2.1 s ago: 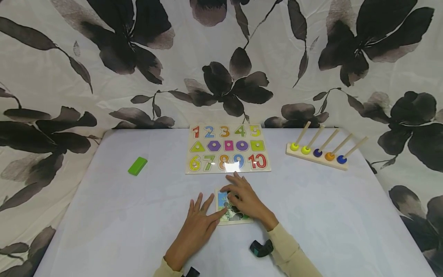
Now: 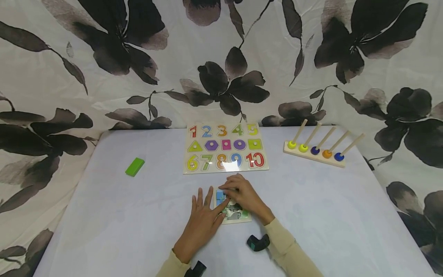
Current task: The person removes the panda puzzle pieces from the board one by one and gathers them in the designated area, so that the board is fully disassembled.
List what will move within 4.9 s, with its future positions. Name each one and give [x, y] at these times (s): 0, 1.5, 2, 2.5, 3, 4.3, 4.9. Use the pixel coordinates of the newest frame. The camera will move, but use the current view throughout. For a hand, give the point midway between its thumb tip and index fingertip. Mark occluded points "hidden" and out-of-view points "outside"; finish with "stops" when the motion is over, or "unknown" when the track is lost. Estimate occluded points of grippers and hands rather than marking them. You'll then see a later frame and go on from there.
blue sky corner puzzle piece: [220, 195] [267, 190] stops
right hand: [216, 189] [260, 184] [258, 184] [258, 183] [241, 182] [228, 189] [229, 190]

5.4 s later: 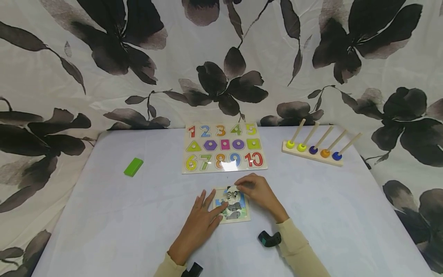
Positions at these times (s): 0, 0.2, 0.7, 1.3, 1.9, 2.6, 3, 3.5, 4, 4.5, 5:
panda face puzzle piece: [233, 190] [244, 186] [277, 187] stops
right hand: [231, 185] [243, 181] [274, 182] [276, 182] [276, 182] [277, 181] [275, 179] [239, 186] [231, 195] [231, 194] [232, 191]

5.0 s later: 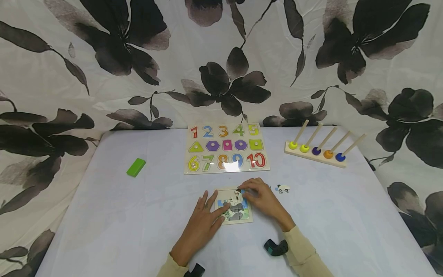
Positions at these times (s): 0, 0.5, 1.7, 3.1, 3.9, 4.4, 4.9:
panda ear and sky corner puzzle piece: [242, 193] [241, 193] [279, 184] [298, 187] stops
right hand: [234, 191] [235, 191] [273, 177] [292, 180] [289, 177] [243, 186] [220, 200]

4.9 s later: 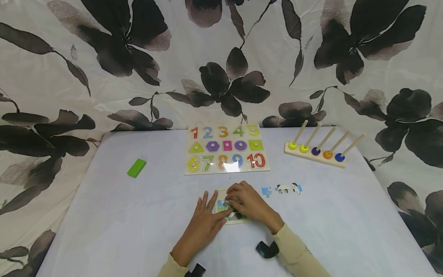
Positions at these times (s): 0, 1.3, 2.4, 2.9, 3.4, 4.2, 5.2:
blue and green bamboo puzzle piece: [222, 205] [223, 204] [222, 205] [222, 204] [247, 195] [270, 204] [270, 205]
right hand: [220, 200] [222, 199] [220, 201] [221, 199] [244, 190] [265, 199] [265, 199]

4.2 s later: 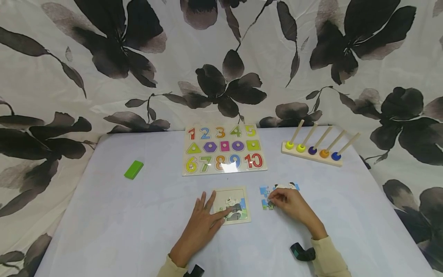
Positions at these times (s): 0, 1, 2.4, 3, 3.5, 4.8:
right hand: [263, 199] [262, 199] [227, 196] stops

